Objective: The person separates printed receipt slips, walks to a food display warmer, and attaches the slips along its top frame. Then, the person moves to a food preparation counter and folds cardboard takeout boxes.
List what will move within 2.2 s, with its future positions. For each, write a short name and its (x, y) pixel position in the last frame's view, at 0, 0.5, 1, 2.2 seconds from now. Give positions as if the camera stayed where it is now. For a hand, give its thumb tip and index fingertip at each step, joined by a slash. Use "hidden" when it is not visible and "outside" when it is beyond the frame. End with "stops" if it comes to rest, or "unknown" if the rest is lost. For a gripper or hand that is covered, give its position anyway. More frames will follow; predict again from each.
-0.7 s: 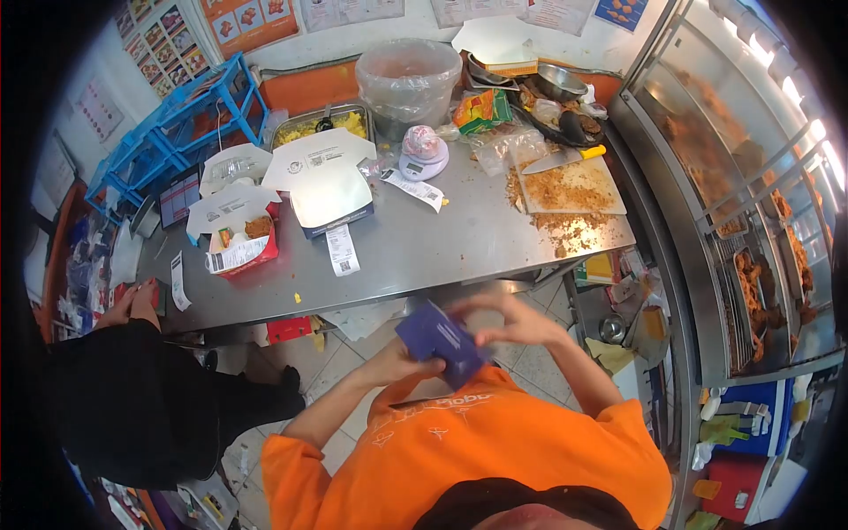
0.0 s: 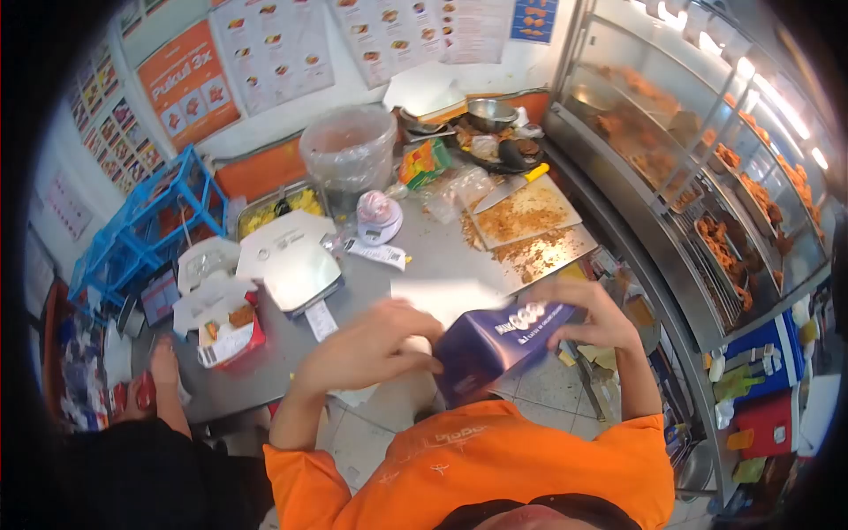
purple cardboard takeout box: (490, 338) (394, 278) (400, 248) hidden
left hand: (434, 371)/(449, 353) (403, 319)/(397, 299) (411, 294)/(405, 281) (602, 242)/(599, 232)
right hand: (547, 347)/(536, 302) (524, 234)/(517, 204) unknown

